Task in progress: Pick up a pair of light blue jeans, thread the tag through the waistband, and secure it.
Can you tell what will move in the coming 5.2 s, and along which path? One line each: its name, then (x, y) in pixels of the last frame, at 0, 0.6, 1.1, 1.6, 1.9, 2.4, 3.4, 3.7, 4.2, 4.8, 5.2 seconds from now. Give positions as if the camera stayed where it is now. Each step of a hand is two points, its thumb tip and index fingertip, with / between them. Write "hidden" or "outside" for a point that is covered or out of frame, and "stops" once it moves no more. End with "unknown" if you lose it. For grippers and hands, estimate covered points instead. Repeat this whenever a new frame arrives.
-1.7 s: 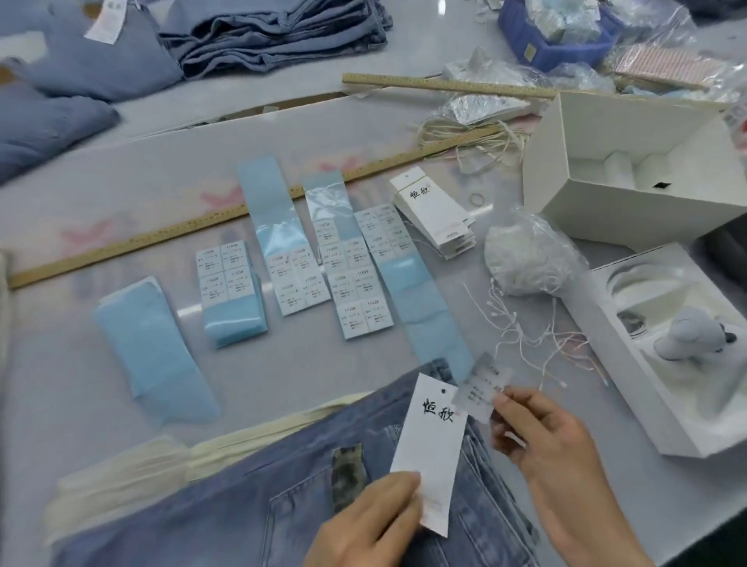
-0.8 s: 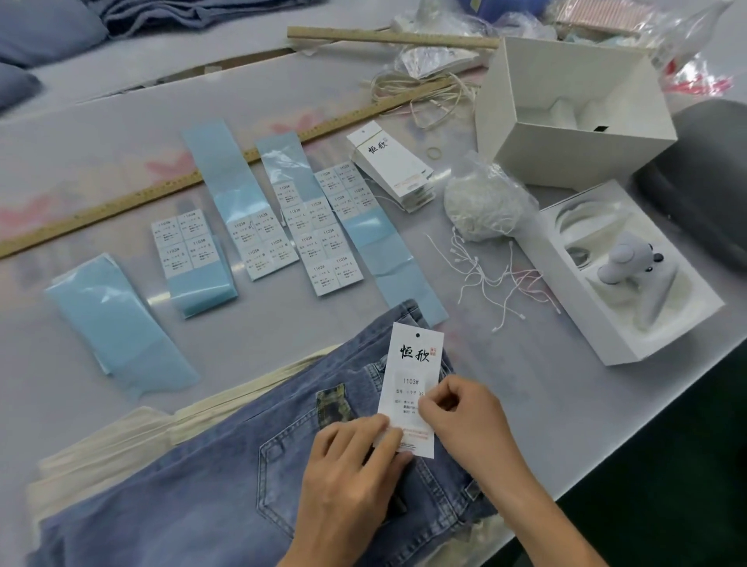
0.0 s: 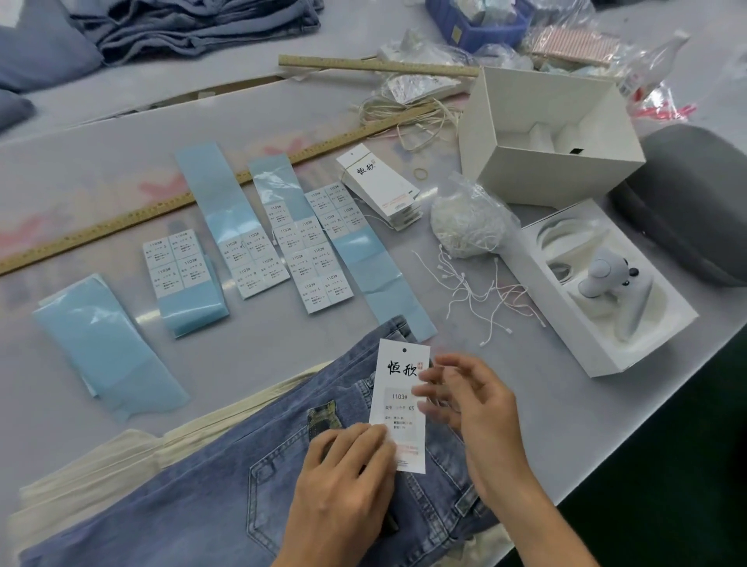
white hang tag: (400, 404) (398, 407) (408, 386) (394, 394) (392, 387) (393, 385) (384, 383) (351, 376) (439, 362) (476, 411) (459, 413)
clear printed sticker: (400, 410) (399, 410) (409, 392) (399, 403) hidden hidden hidden (348, 370) hidden hidden hidden
white tag string: hidden (448, 302) (439, 292) (380, 356) (374, 352) (382, 357) (353, 374) (331, 379) (483, 354) (385, 391) (365, 380)
left hand: (392, 454)/(388, 446) (388, 338)/(373, 322) (360, 336)/(362, 338) (348, 357)/(360, 353) (357, 360)/(365, 354) (353, 361)/(361, 353) (338, 362)/(342, 357) (316, 358)/(324, 332) (353, 340)/(359, 330) (379, 371)/(375, 369) (358, 378)/(368, 368)
right hand: (440, 373)/(430, 365) (458, 306)/(447, 299) (446, 299)/(444, 293) (381, 361)/(381, 355) (380, 358)/(374, 342) (388, 361)/(387, 350) (365, 382)/(363, 364) (362, 379)/(379, 326) (559, 316)/(540, 307) (386, 391)/(385, 400) (371, 378)/(363, 370)

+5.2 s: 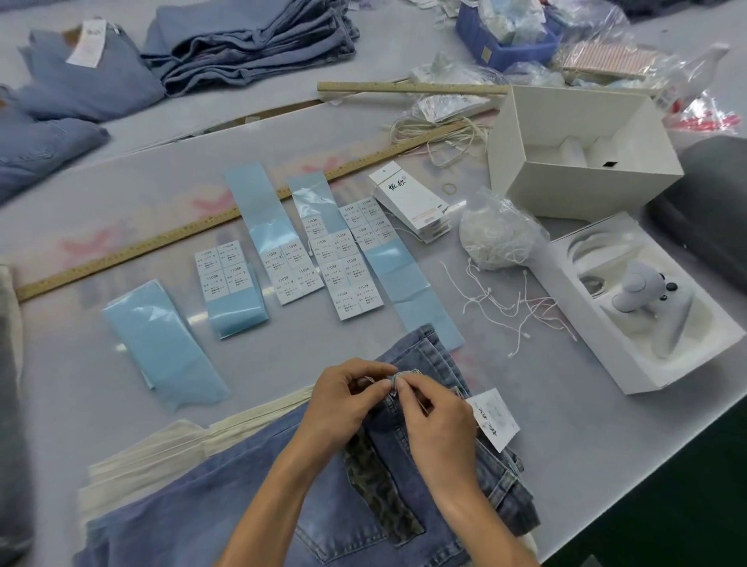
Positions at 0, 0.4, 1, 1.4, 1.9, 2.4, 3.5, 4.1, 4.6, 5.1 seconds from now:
white hang tag: (486, 421) (486, 421) (461, 397) (446, 382) (457, 394) (430, 403) (431, 412) (445, 407) (452, 417) (319, 476)
clear printed sticker: hidden hidden hidden hidden hidden hidden hidden (449, 410) (456, 419) (320, 468)
white tag string: (394, 383) (402, 390) (398, 372) (374, 359) (396, 367) (410, 373) (418, 379) (397, 383) (399, 371) (399, 371)
left hand: (388, 382)/(398, 373) (389, 384)/(406, 377) (355, 350)/(356, 357) (331, 321)/(336, 322) (378, 341)/(372, 352) (403, 373)/(409, 370) (418, 380)/(407, 375) (408, 381)/(404, 383) (388, 410)/(383, 396) (277, 487)/(280, 458)
right hand: (401, 382)/(393, 374) (403, 396)/(399, 380) (428, 398)/(425, 370) (438, 413)/(434, 381) (410, 378)/(409, 364) (419, 373)/(416, 368) (423, 374)/(417, 381) (452, 372)/(449, 353) (472, 402)/(473, 396) (310, 520)/(292, 525)

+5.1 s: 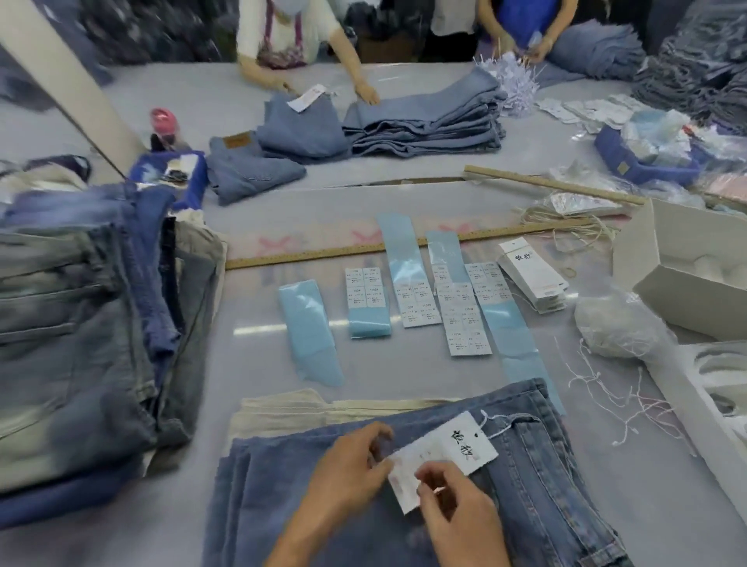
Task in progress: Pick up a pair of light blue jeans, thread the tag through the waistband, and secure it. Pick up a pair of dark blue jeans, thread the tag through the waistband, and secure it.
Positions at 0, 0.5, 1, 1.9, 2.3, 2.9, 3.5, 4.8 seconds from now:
white hang tag: (439, 458) (431, 427) hidden hidden hidden hidden hidden hidden
dark faded blue jeans: (58, 357) (2, 367) outside (301, 493) (450, 514) (472, 496) (496, 537) (476, 527)
left hand: (389, 463)/(396, 440) (72, 408)/outside (4, 413)/(8, 441) (196, 498)/(191, 451) (323, 465)/(303, 436) (471, 429)/(463, 399) (510, 457)/(510, 453) (572, 547)/(557, 497)
right hand: (416, 497)/(411, 488) (204, 406)/(195, 405) (188, 449)/(178, 451) (451, 349)/(448, 281) (601, 464)/(583, 431) (540, 526)/(553, 461) outside outside/(588, 535)

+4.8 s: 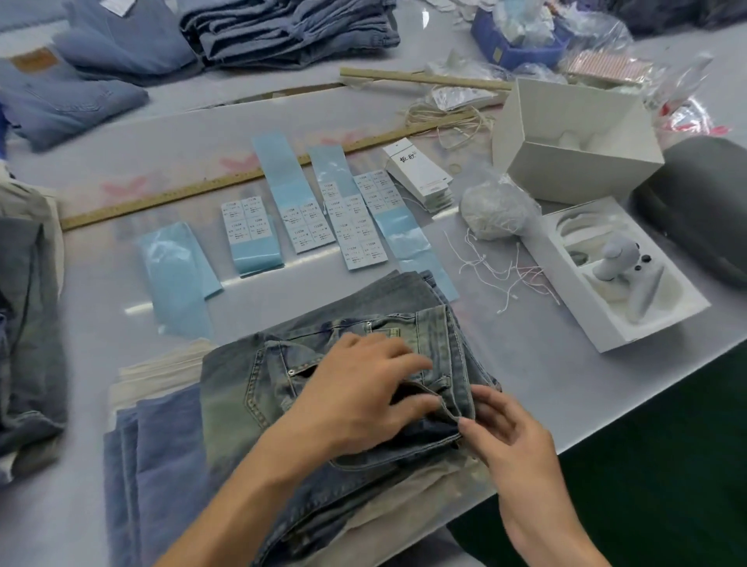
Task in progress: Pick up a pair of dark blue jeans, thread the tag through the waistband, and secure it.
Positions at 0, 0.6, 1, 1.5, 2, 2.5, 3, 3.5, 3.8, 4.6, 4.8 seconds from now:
dark faded blue jeans: (344, 409) (342, 416) (349, 412) (349, 415) (347, 413) (344, 417) (337, 417) (329, 411) (322, 414) (342, 412) (347, 410)
left hand: (442, 399)/(434, 365) (361, 358)/(365, 348) (355, 369)/(376, 330) (406, 339)/(405, 332) (386, 334)/(389, 326) (394, 335)/(398, 321) (421, 353)/(417, 324) (396, 350)/(421, 331) (404, 352)/(423, 356) (350, 417)/(348, 348) (314, 483)/(299, 460)
right hand: (454, 422)/(464, 388) (452, 409)/(440, 375) (406, 391)/(400, 381) (421, 365)/(408, 357) (410, 362)/(415, 351) (414, 359)/(415, 355) (435, 349)/(419, 354) (424, 370)/(423, 364) (427, 370)/(423, 364) (463, 359)/(455, 347) (423, 424)/(418, 385)

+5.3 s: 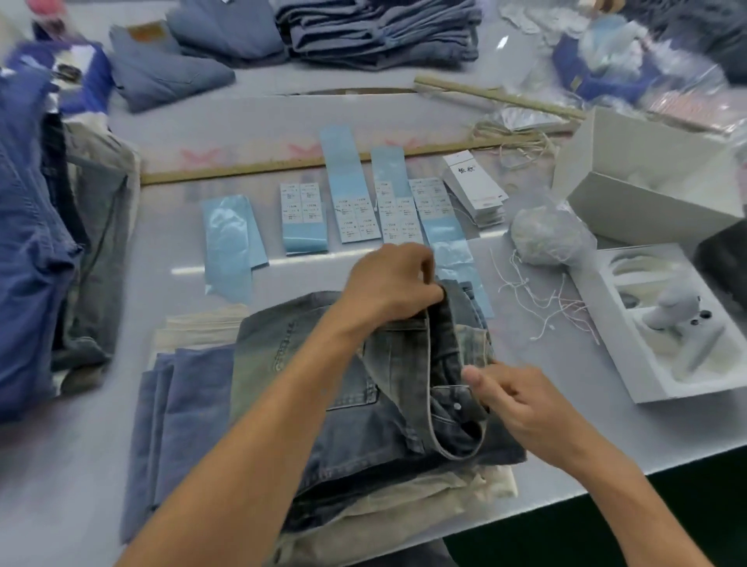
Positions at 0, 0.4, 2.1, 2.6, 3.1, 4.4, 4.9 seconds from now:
dark faded blue jeans: (373, 397) (362, 395) (440, 304) stops
clear printed sticker: (363, 207) (363, 207) (363, 207) (363, 207) (365, 211) (448, 177) (547, 287)
left hand: (437, 289)/(431, 283) (287, 348)/(282, 329) (323, 383)/(333, 348) (312, 224)/(322, 209) (355, 228)/(354, 183) (354, 230)/(361, 184) (483, 257)/(487, 260)
right hand: (465, 366)/(506, 407) (420, 431)/(456, 375) (371, 312)/(383, 291) (378, 205)/(370, 207) (369, 202)/(371, 194) (464, 175)/(465, 172) (566, 295)/(569, 290)

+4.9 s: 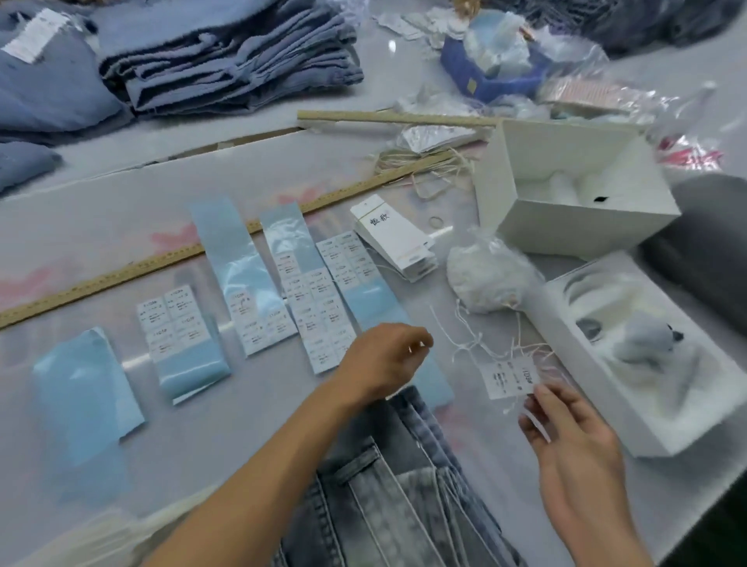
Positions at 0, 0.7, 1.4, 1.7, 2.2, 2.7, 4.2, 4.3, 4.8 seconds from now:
clear printed sticker: (510, 376) (526, 374) (515, 357) (518, 358) (533, 393) outside outside outside outside
white hang tag: (392, 230) (392, 227) (392, 218) (393, 203) (387, 446) outside outside outside outside
left hand: (424, 344)/(430, 342) (400, 264)/(399, 260) (404, 228)/(400, 233) (400, 193)/(392, 198) (353, 475)/(355, 470) outside outside outside outside/(347, 556)
right hand: (536, 389)/(539, 387) (554, 388)/(557, 385) (540, 371)/(551, 369) (540, 371)/(551, 369) (568, 412)/(571, 404) outside outside/(401, 555) outside outside

